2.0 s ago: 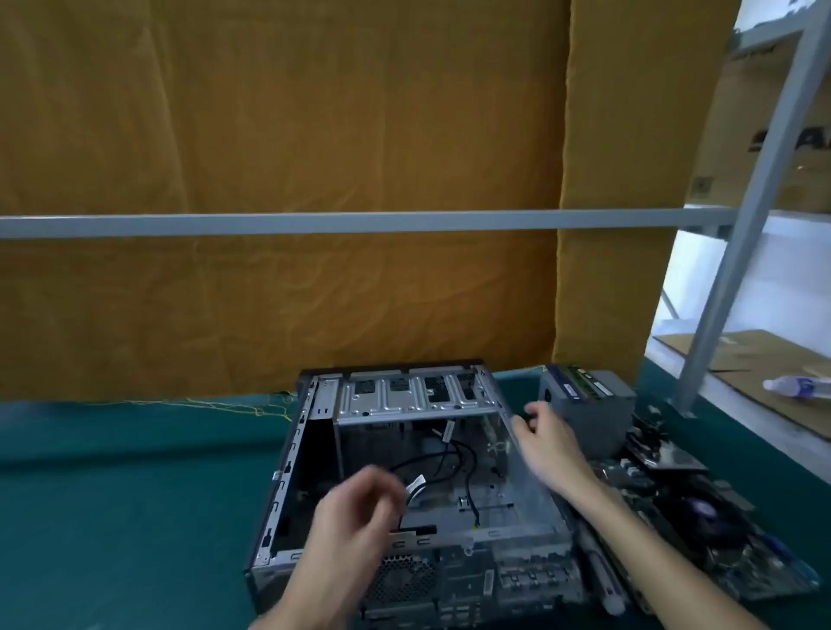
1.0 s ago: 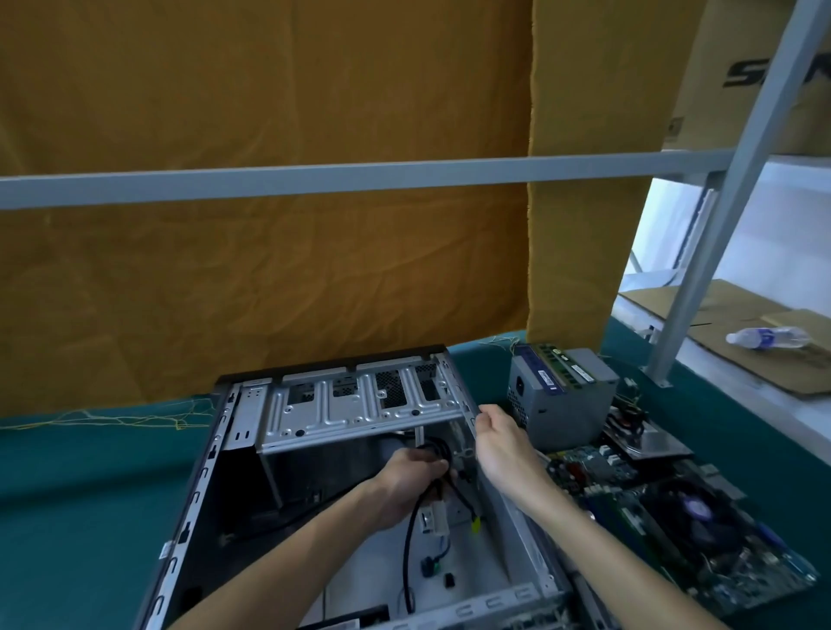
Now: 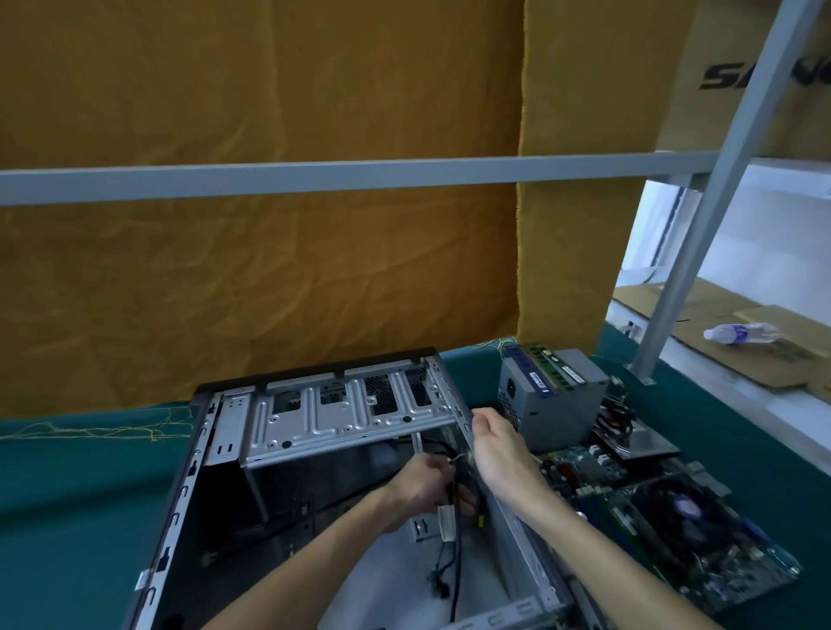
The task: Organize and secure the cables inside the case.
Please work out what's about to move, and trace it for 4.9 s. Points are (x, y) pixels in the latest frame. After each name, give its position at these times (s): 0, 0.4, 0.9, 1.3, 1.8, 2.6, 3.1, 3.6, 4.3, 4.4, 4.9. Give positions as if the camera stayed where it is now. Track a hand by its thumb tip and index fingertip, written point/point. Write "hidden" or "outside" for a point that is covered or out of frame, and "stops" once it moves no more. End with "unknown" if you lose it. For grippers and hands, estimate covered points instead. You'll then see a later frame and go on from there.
bundle of black cables: (457, 478) (465, 479) (472, 492) (472, 492) (465, 478) (458, 482) (437, 486) (461, 469) (454, 470) stops
black cable with white tag: (447, 521) (481, 501) (471, 512) (461, 522) (456, 519) (456, 509) (460, 510) (463, 510) (448, 507) (346, 473) (407, 425)
left hand: (447, 471)/(463, 484) (459, 468)/(458, 474) (465, 458)/(478, 467) (453, 457)/(456, 465) (413, 496)/(405, 496) (434, 467)/(441, 474) (420, 455)/(434, 465) (445, 466)/(441, 464) (431, 458)/(436, 469) (415, 460)/(416, 477) (398, 377)/(405, 403)
right hand: (477, 409)/(465, 417) (478, 411)/(467, 406) (475, 430)/(470, 439) (505, 410)/(507, 388) (521, 471)/(500, 442) (444, 426)/(456, 441) (422, 484)/(424, 484) (505, 451)/(500, 457) (484, 442)/(495, 441) (467, 449)/(473, 448) (406, 448)/(396, 457)

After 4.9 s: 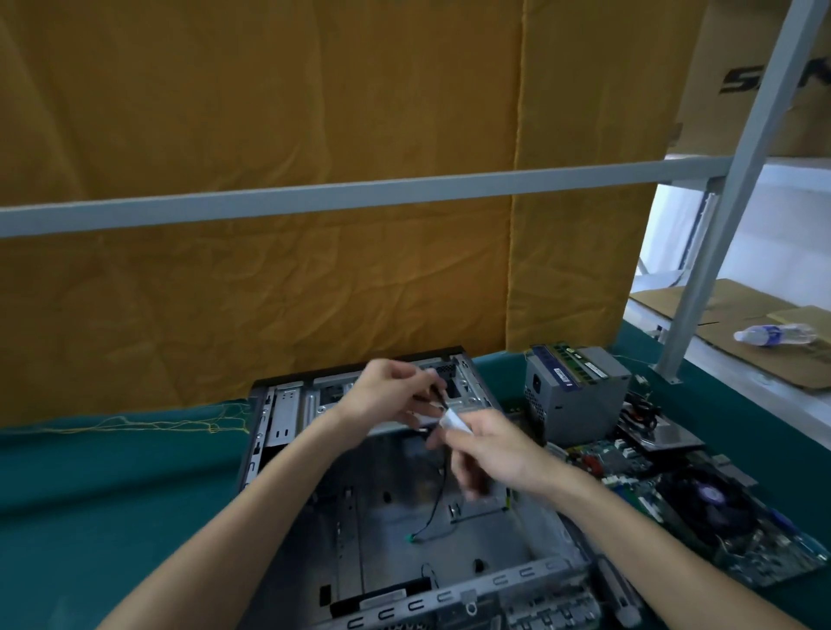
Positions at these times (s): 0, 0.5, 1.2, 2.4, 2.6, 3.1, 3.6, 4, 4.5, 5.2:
open metal computer case: (396, 491) (396, 491) (396, 491) (396, 491) (396, 491) (396, 491) (396, 491) (396, 491) (393, 498) (357, 500)
bundle of black cables: (482, 452) (485, 452) (466, 437) (476, 455) (483, 456) (490, 461) (488, 456) (487, 456) (487, 482) (442, 521)
black cable with white tag: (444, 408) (378, 323) (346, 366) (308, 393) stops
left hand: (435, 368)/(440, 391) (359, 339)/(364, 359) (327, 376)/(337, 369) (457, 465)/(456, 471) (476, 465)/(476, 466) (482, 463)/(487, 475) (477, 458)/(472, 473) (479, 453)/(467, 465) (426, 494)/(428, 495) (458, 560)/(456, 551)
right hand: (443, 430)/(434, 438) (407, 318)/(416, 313) (469, 427)/(481, 391) (497, 411)/(481, 389) (500, 408)/(482, 391) (478, 420)/(480, 389) (494, 424)/(481, 392) (489, 432)/(486, 396) (526, 483)/(523, 447) (508, 448)/(503, 431)

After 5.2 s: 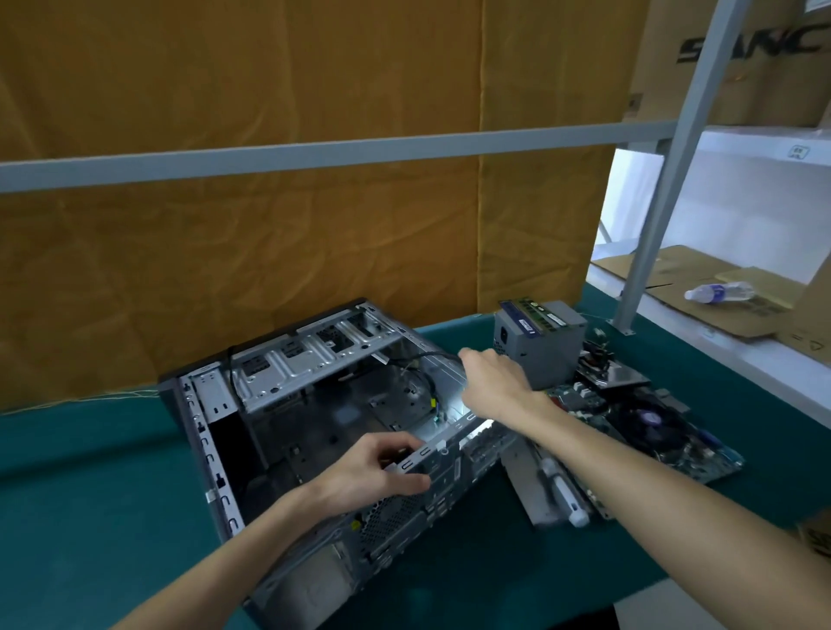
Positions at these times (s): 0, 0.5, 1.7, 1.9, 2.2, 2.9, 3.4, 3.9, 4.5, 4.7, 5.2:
open metal computer case: (340, 435) (324, 442) (298, 459) (293, 461) (293, 470) (297, 465) (286, 437) (306, 436) (311, 441) (310, 439) (302, 435)
screwdriver with grey-white handle: (558, 483) (558, 483) (546, 420) (553, 418) (582, 422) (500, 388) (438, 377) (452, 355) (450, 366) (448, 366) (492, 439)
small black plastic part: hidden hidden hidden hidden (421, 423) (411, 386) (383, 414) (402, 446) (419, 461) (421, 469) (433, 479)
left hand: (431, 474)/(430, 467) (432, 461)/(435, 444) (431, 430)/(426, 428) (430, 428)/(418, 421) (437, 421)/(438, 403) (408, 398)/(413, 392) (374, 420)/(380, 412) (389, 448)/(395, 445) (407, 469)/(413, 458) (413, 478)/(416, 466) (424, 483)/(426, 482)
right hand: (476, 386)/(471, 372) (532, 387)/(537, 388) (547, 434)/(550, 428) (539, 422)/(544, 419) (536, 417)/(543, 408) (460, 369)/(470, 382) (416, 405)/(443, 398) (431, 381)/(457, 376) (428, 379)/(454, 368) (432, 372)/(453, 374) (478, 431)/(472, 445)

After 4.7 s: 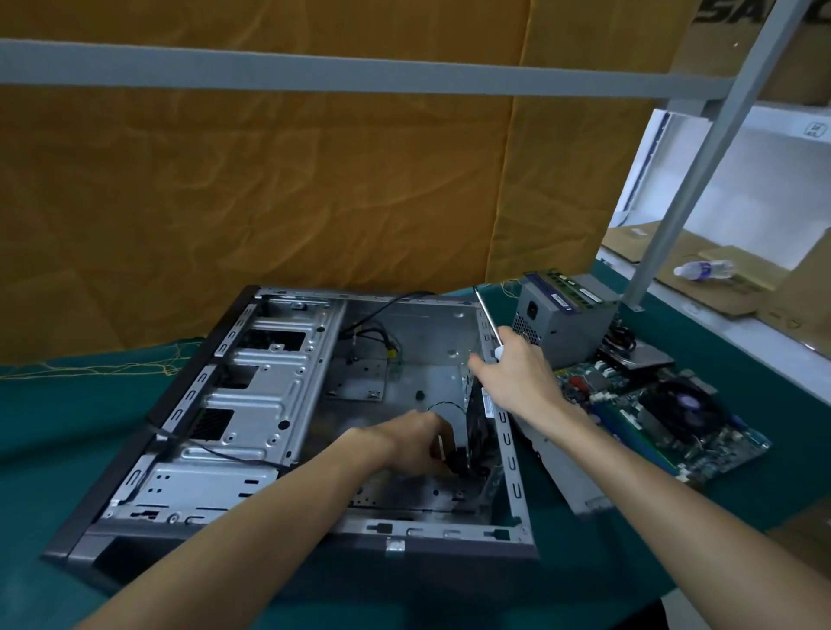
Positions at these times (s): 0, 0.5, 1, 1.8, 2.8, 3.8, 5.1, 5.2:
screwdriver with grey-white handle: (500, 349) (550, 433) (571, 430) hidden hidden hidden hidden (648, 449)
small black plastic part: (456, 460) (469, 470) (468, 471) (471, 477) (468, 476) (472, 479) hidden hidden
left hand: (449, 471)/(450, 457) (460, 475)/(459, 473) (458, 473)/(466, 475) (457, 476)/(457, 480) (459, 469)/(465, 476) (458, 474)/(468, 477) (459, 479)/(460, 479) (460, 484)/(462, 481)
right hand: (469, 353)/(493, 356) (520, 418)/(513, 433) (577, 436)/(571, 426) (466, 396)/(462, 419) (471, 391)/(479, 422) (471, 395)/(477, 424) (501, 381)/(490, 414) (532, 389)/(534, 410)

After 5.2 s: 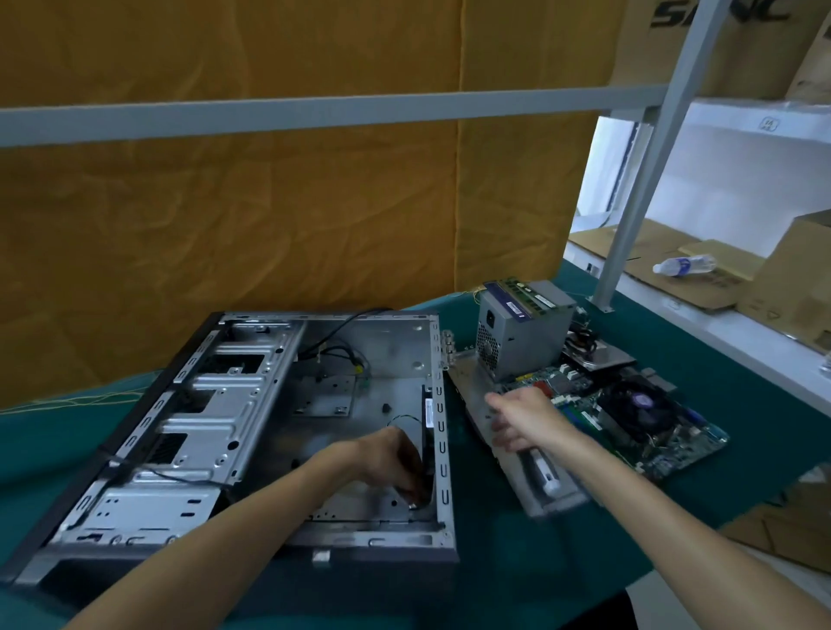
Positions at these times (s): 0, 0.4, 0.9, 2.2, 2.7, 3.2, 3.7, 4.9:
right hand: (483, 397)/(489, 417) (529, 443)/(522, 449) (479, 450)/(476, 452) (454, 505)/(449, 490) (452, 505)/(448, 493) (455, 504)/(462, 479) (457, 500)/(466, 476) (456, 495)/(461, 471)

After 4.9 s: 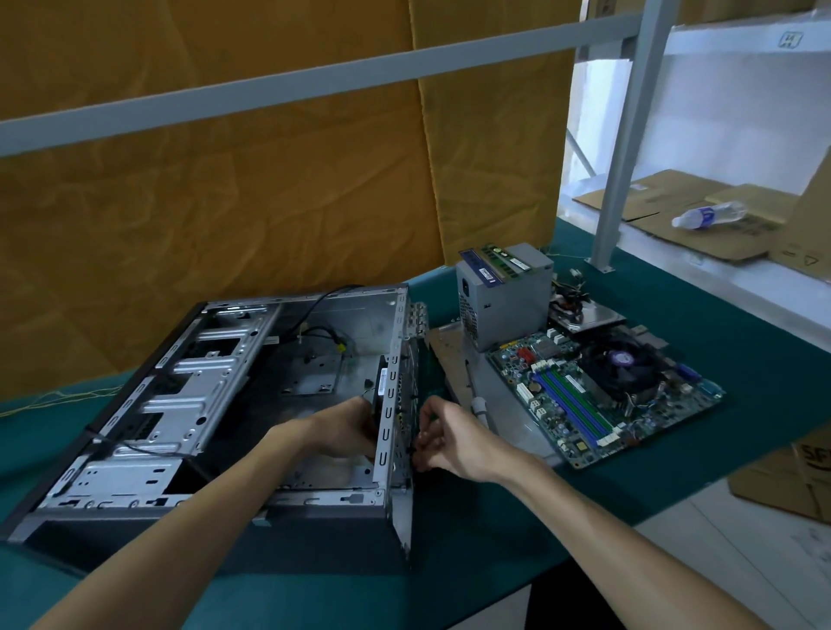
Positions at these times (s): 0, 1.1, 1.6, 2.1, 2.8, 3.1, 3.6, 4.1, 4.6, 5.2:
screwdriver with grey-white handle: (478, 404) (478, 404) (478, 404) (478, 404) (500, 413) (520, 431) (505, 479) (494, 476) (497, 475) (495, 466)
right hand: (423, 461)/(427, 438) (416, 455)/(417, 462) (412, 452)/(417, 468) (414, 446)/(421, 477) (510, 416)/(513, 430) (511, 431)/(532, 455) (496, 486)/(524, 491) (485, 482)/(515, 485) (489, 482)/(517, 485) (501, 482)/(503, 461)

